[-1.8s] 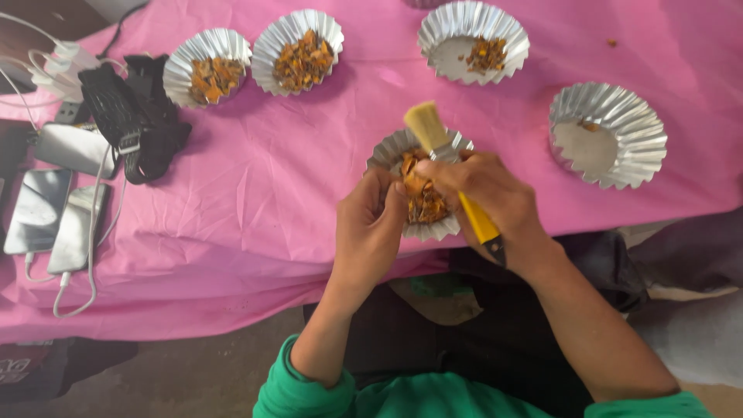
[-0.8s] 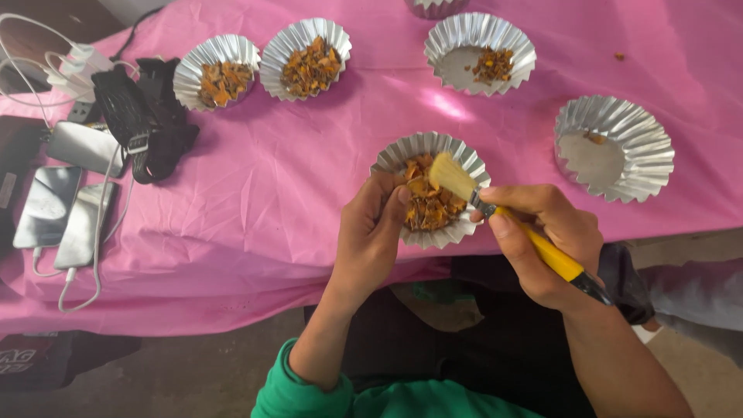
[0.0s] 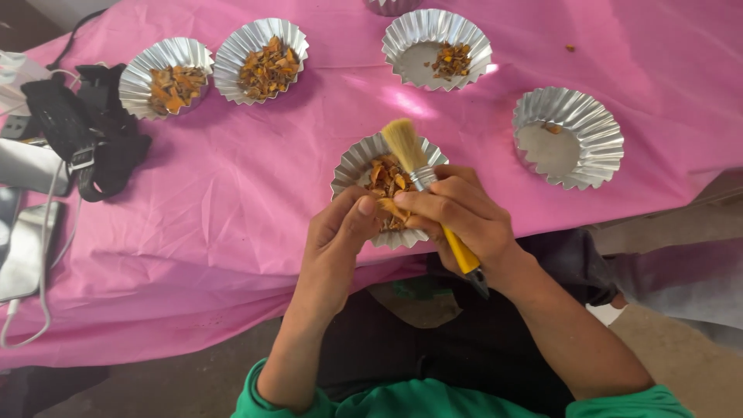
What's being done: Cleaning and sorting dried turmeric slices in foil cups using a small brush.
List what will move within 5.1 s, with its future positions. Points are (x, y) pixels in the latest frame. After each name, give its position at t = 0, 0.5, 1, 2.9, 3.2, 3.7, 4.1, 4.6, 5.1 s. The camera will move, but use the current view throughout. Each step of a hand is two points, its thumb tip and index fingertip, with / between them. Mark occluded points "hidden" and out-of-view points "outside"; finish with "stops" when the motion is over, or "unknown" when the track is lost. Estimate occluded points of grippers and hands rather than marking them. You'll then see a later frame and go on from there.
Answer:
small yellow-handled brush: (439, 209) (516, 179) (544, 195) (623, 238) (527, 210) (479, 225) (432, 199) (440, 199) (488, 226)
broad dried turmeric slice: (390, 207) hidden hidden (568, 147) stops
round dried turmeric slice: hidden hidden hidden hidden (381, 177) (390, 187) (396, 197) (404, 198) (393, 192)
left hand: (372, 196)/(394, 212) (390, 211)/(384, 211) (389, 205)/(380, 210) (382, 175)/(383, 190) (388, 174)/(382, 191) (386, 188)/(367, 210) (391, 196)/(378, 220) (397, 211)/(394, 216) (386, 205)/(378, 216)
right hand: (408, 216)/(399, 202) (483, 179)/(478, 175) (512, 190)/(502, 188) (711, 262)/(611, 183) (530, 202)/(494, 190) (476, 213)/(440, 205) (413, 220)/(398, 189) (414, 200)/(411, 189) (480, 217)/(453, 205)

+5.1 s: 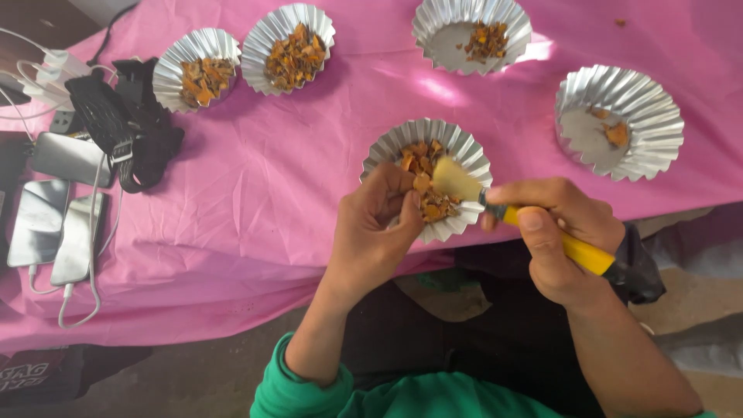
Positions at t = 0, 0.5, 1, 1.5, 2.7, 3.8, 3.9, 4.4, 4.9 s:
small yellow-handled brush: (528, 221) (631, 142) (562, 145) (461, 154) (493, 155) (516, 219) (532, 234) (537, 203) (534, 197)
round dried turmeric slice: (421, 182) (512, 159) (630, 129) stops
bright orange turmeric slice: hidden hidden hidden hidden (442, 176) (420, 157) (422, 168) (424, 171) (421, 157)
left hand: (417, 197)/(409, 208) (395, 182)/(396, 171) (374, 186)/(383, 174) (372, 191)/(382, 186) (434, 187)/(431, 191) (415, 168)/(413, 184) (413, 168)/(412, 185) (423, 178)/(425, 173) (424, 185)/(422, 177)
right hand: (520, 211)/(490, 197) (585, 133)/(585, 128) (525, 170)/(503, 139) (443, 192)/(428, 170) (447, 196)/(443, 170) (509, 209)/(482, 200) (525, 218)/(491, 207) (541, 181)/(507, 178) (544, 174)/(511, 172)

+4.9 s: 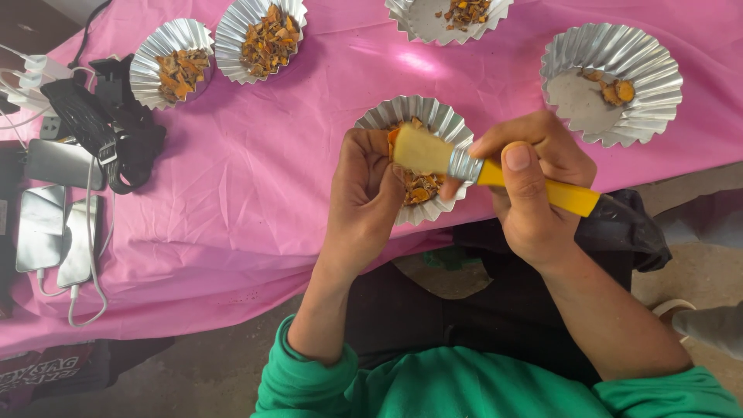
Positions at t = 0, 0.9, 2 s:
small yellow-handled brush: (505, 175) (510, 172) (484, 219)
bright orange turmeric slice: (392, 139) (395, 159) (395, 160)
left hand: (398, 169)/(395, 160) (400, 175)/(411, 176) (389, 158)/(377, 188)
right hand: (511, 150)/(483, 149) (476, 166)/(468, 158) (467, 209)/(450, 189)

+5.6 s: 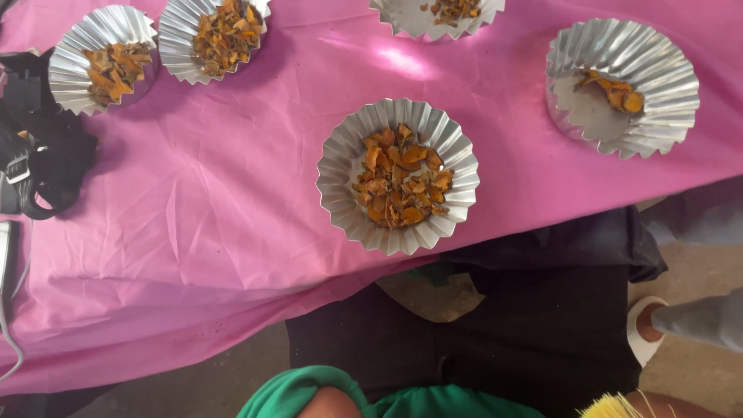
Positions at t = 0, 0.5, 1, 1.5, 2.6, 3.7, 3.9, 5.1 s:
small yellow-handled brush: hidden hidden (650, 351) (461, 168) (514, 151) (550, 162) (468, 143) (425, 101)
oval dried turmeric slice: hidden hidden hidden hidden (412, 146) (386, 158) (388, 178) (621, 101)

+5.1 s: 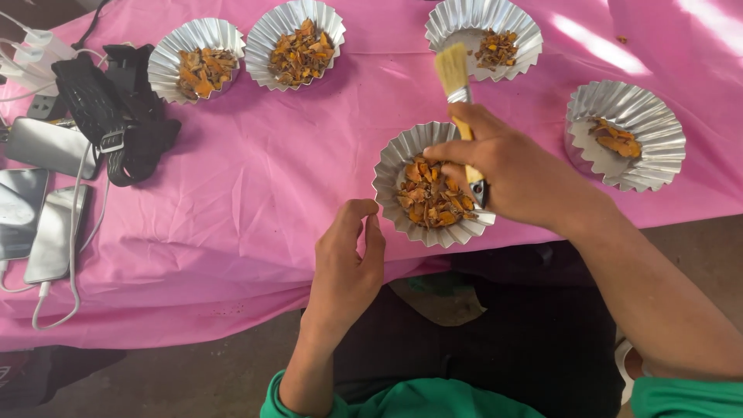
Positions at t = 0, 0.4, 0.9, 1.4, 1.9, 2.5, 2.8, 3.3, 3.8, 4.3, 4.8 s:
small yellow-handled brush: (464, 125) (441, 125) (453, 139) (457, 132) (490, 138) (504, 149) (569, 203) (539, 220) (529, 175) (559, 217) (516, 176)
long narrow turmeric slice: hidden hidden hidden hidden (447, 183) (455, 187) (422, 180) (435, 181) (450, 166) (440, 176) (473, 189)
left hand: (372, 223)/(381, 217) (381, 219)/(390, 215) (389, 209)/(392, 200) (386, 208)/(394, 206) (434, 184)/(425, 213) (436, 186)/(429, 209) (421, 183)/(417, 202) (426, 183)/(424, 205) (434, 183)/(424, 218) (427, 196)/(420, 224) (452, 205)/(453, 216)
right hand: (493, 176)/(431, 150) (461, 181)/(421, 174) (472, 187)/(424, 163) (462, 184)/(437, 170) (470, 189)/(464, 170) (470, 194)/(471, 179) (554, 196)/(541, 169) (543, 207)/(520, 190) (500, 192)/(502, 164) (555, 209)/(549, 183) (485, 187)/(484, 190)

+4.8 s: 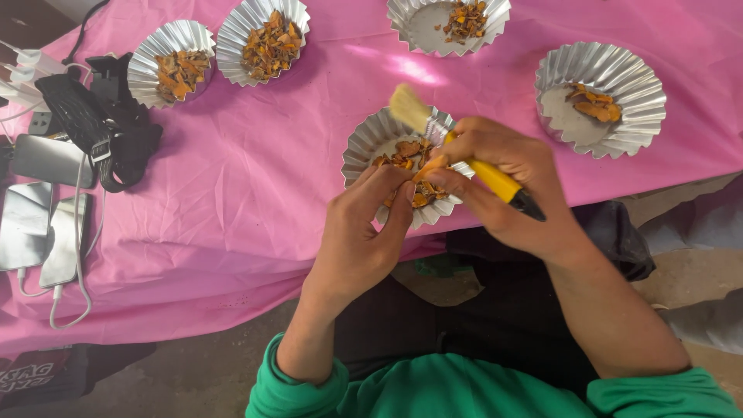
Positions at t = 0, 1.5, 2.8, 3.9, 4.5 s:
small yellow-handled brush: (467, 153) (466, 103) (460, 153) (530, 192) (682, 66)
brownish dried turmeric slice: hidden (412, 144) (411, 155) (412, 157) (611, 76)
left hand: (408, 187)/(411, 198) (393, 152)/(401, 162) (397, 152)/(412, 173) (399, 173)/(401, 189) (353, 174)/(348, 164)
right hand: (436, 167)/(437, 169) (431, 161)/(414, 130) (431, 165)/(417, 150) (526, 167)/(493, 171) (614, 64)/(634, 69)

